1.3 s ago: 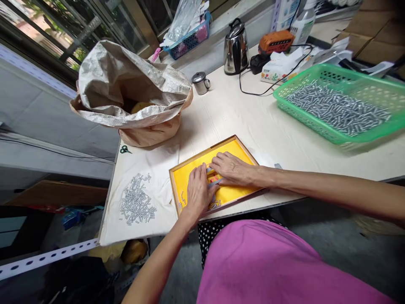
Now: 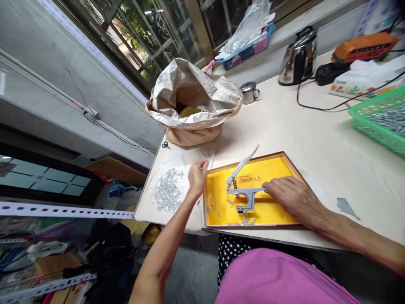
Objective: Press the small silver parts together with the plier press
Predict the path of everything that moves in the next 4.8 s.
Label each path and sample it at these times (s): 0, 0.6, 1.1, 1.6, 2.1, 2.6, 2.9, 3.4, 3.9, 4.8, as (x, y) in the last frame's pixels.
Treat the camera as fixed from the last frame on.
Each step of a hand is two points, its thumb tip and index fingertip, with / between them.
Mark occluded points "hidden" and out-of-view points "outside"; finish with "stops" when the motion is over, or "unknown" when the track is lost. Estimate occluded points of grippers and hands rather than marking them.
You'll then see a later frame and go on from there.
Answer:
silver plier press: (246, 193) (254, 186) (245, 185) (247, 185) (247, 188) (247, 189) (246, 190) (247, 190) stops
small silver part: hidden hidden (227, 187) (239, 194) (239, 197) (239, 199) (239, 199) (239, 199) (239, 197) hidden
left hand: (206, 163)/(208, 163) (181, 176)/(182, 178) (227, 187)/(225, 187) (243, 192)/(238, 197) (243, 196)/(239, 200) (242, 197)/(239, 202) (241, 198)/(239, 202) (239, 197)/(239, 201) (239, 196)/(237, 199) (250, 194)/(250, 191)
right hand: (270, 190)/(266, 191) (275, 190)/(273, 189) (269, 186)/(264, 187) (269, 187)/(263, 187) (267, 188)/(264, 190) (260, 195)/(252, 169) (259, 192)/(253, 169) (260, 195)/(254, 178) (259, 193)/(253, 171) (258, 188)/(257, 189)

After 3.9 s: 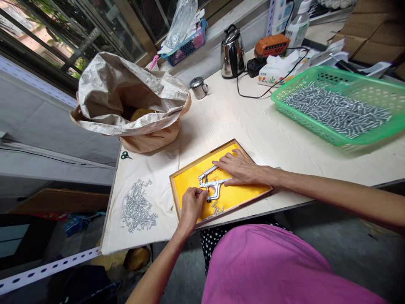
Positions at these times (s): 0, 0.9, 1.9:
silver plier press: (213, 182) (215, 181) (210, 192)
left hand: (207, 191)/(206, 194) (216, 186)/(215, 183) (146, 187)/(149, 188)
right hand: (223, 182)/(214, 164) (221, 179)/(222, 179) (225, 189)/(228, 193)

